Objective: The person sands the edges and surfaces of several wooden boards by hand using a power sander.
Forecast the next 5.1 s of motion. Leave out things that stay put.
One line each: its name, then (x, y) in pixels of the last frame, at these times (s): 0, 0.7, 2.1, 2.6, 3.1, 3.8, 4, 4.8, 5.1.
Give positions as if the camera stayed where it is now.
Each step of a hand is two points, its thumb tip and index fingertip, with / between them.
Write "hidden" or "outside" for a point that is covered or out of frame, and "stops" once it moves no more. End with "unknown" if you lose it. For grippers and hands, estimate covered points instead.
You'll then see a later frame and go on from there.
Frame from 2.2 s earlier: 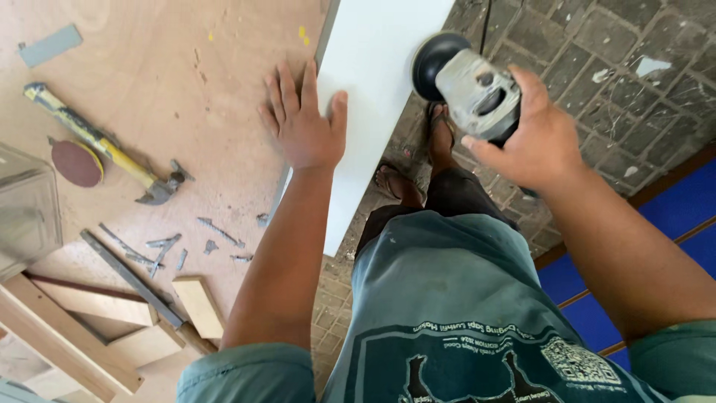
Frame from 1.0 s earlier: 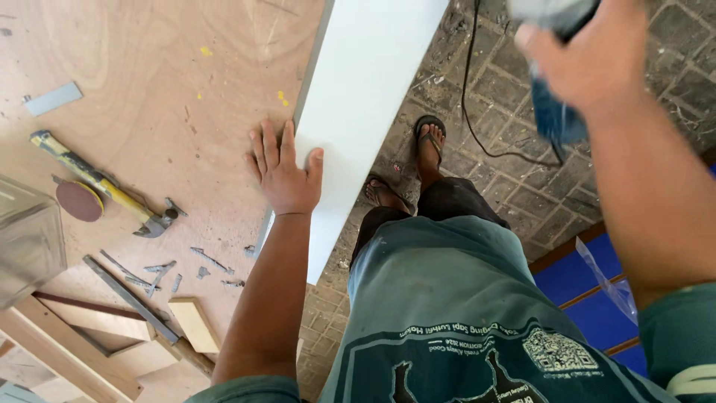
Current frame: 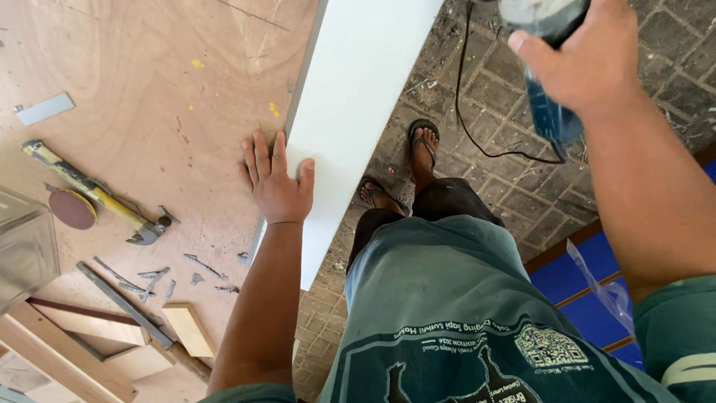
teal and silver power sander: (548, 39) (533, 37) (507, 132) (505, 127) (506, 121) (516, 126) (538, 139) (603, 174) (623, 203)
long white laminated board: (347, 103) (347, 103) (347, 103) (347, 103) (347, 103) (347, 103) (347, 103) (320, 180) (281, 177)
left hand: (309, 159)/(279, 134) (308, 159)/(278, 135) (372, 138)/(319, 100) (375, 136)/(318, 98) (375, 135)/(319, 96) (371, 137)/(318, 99) (367, 155)/(328, 126) (306, 237)/(313, 224) (260, 213)/(270, 201)
right hand: (519, 43)/outside (508, 64)/outside (515, 119)/(510, 98) (513, 110)/(511, 83) (508, 104)/(507, 79) (523, 112)/(519, 90) (550, 123)/(546, 100) (625, 159)/(591, 138) (649, 196)/(602, 175)

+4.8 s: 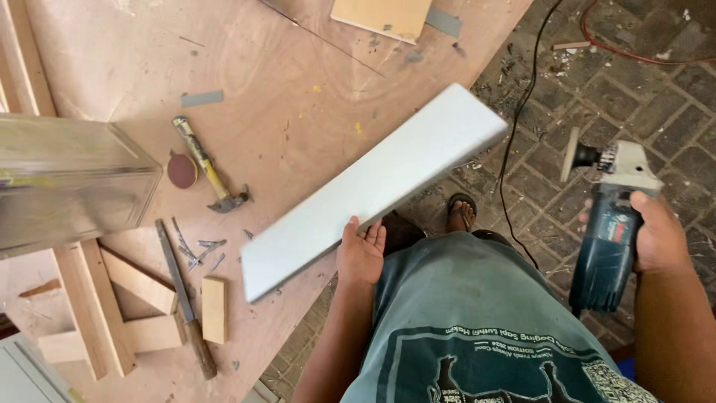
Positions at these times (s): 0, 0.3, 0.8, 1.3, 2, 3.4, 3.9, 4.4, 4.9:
teal and silver power sander: (615, 213) (639, 253) (567, 312) (473, 276) (492, 277) (462, 242) (439, 261) (467, 228) (462, 235)
long white laminated board: (371, 187) (350, 159) (320, 136) (323, 152) stops
left hand: (351, 220)/(357, 217) (329, 178)/(336, 176) (302, 150)/(304, 149) (345, 160)/(315, 134) (401, 217)/(394, 224) (378, 181)/(348, 143) stops
right hand: (632, 196)/(606, 185) (661, 243)/(620, 229) (580, 312)/(574, 280) (459, 297)/(498, 261) (475, 291)/(518, 262) (451, 268)/(485, 230) (434, 288)/(461, 245) (458, 253)/(491, 216) (452, 259)/(484, 221)

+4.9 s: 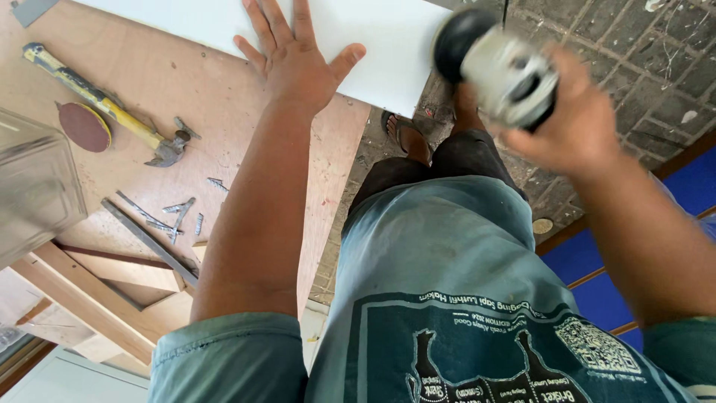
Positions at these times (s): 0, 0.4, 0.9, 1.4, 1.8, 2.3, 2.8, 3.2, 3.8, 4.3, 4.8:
teal and silver power sander: (512, 84) (473, 145) (520, 72) (523, 65) (496, 106) (560, 35) (480, 134) (499, 105) (566, 36) (551, 34) (553, 15)
right hand: (502, 126)/(548, 49) (472, 183)/(502, 111) (507, 118)/(555, 40) (508, 112)/(556, 30) (492, 149)/(530, 73) (531, 70)/outside (477, 173)/(511, 101) (487, 144)/(535, 72) (554, 40)/outside (548, 38)/outside (548, 16)/outside

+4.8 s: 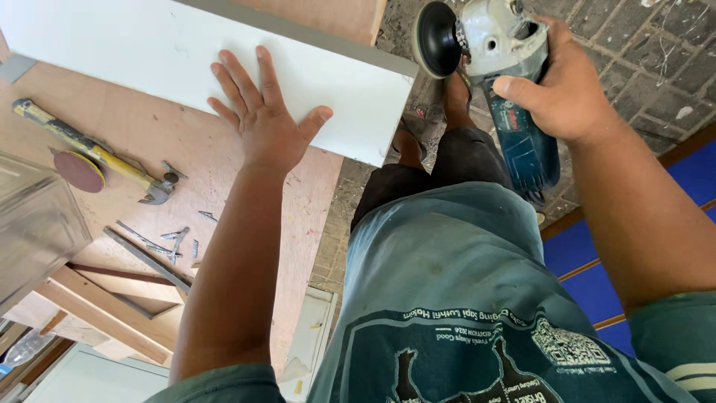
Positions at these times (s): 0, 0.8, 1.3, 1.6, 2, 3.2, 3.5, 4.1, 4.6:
teal and silver power sander: (509, 81) (587, 96) (675, 55) (692, 44) (704, 68) (605, 255) (592, 273) (642, 209) (518, 162)
long white laminated board: (213, 63) (189, 78) (164, 112) (153, 129) (138, 129) (243, 149) (227, 141) stops
left hand: (331, 107)/(257, 50) (336, 139)/(302, 131) (337, 156)/(357, 174) (279, 169)/(298, 156) (247, 221)/(266, 218) (132, 56)/(89, 30) (220, 4)/outside (380, 134)/(412, 86) (327, 122)/(260, 81)
right hand: (502, 84)/(523, 23) (588, 92)/(631, 32) (680, 46)/(710, 5) (699, 21)/outside outside (616, 261)/(633, 252) (605, 280)/(630, 267) (655, 211)/(689, 184) (505, 201)/(552, 132)

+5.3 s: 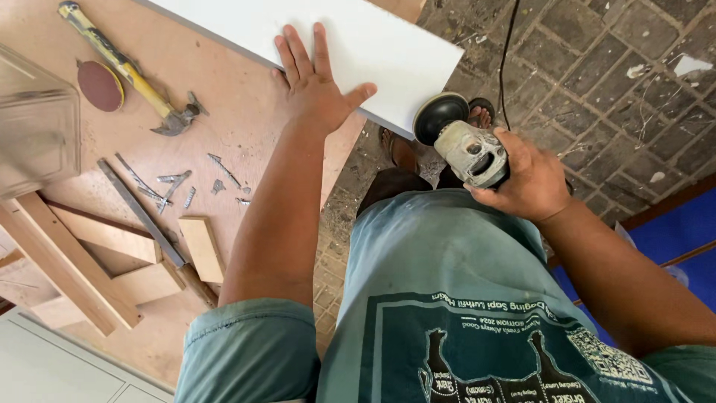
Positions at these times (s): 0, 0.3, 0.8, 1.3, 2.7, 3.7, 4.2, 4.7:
teal and silver power sander: (474, 157) (475, 154) (471, 159) (498, 119) (515, 100) (526, 87) (498, 128) (540, 68)
right hand: (473, 191)/(500, 129) (473, 187)/(501, 125) (472, 192)/(500, 129) (488, 157)/(530, 94) (505, 139)/(553, 73) (513, 127)/(563, 59) (497, 165)/(523, 99) (523, 109)/(580, 41)

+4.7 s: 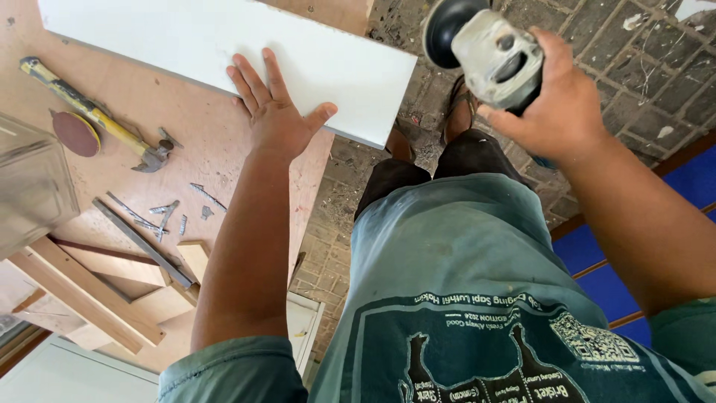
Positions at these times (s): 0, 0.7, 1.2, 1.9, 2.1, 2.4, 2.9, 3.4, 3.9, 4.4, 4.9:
teal and silver power sander: (500, 67) (544, 126) (483, 148) (460, 131) (482, 90) (529, 66) (504, 97) (496, 96) (491, 85) (550, 98) (638, 102)
long white laminated board: (232, 50) (242, 40) (225, 41) (225, 41) (225, 41) (225, 41) (225, 41) (225, 41) (225, 41) (225, 41) (228, 60)
left hand: (334, 106)/(263, 53) (404, 126)/(361, 74) (347, 83)/(289, 42) (356, 88)/(291, 41) (355, 90)/(291, 40) (333, 64)/(278, 28) (331, 43)/(269, 20) (331, 43)/(267, 17) (329, 42)/(265, 16) (319, 51)/(266, 31) (354, 143)/(363, 139)
right hand: (488, 112)/(538, 33) (525, 159)/(579, 102) (481, 187)/(512, 119) (461, 169)/(477, 109) (474, 132)/(513, 60) (514, 69)/(558, 16) (503, 74)/(500, 51) (500, 78)/(496, 48) (493, 64)/(491, 37) (552, 76)/(558, 47) (647, 86)/(647, 52)

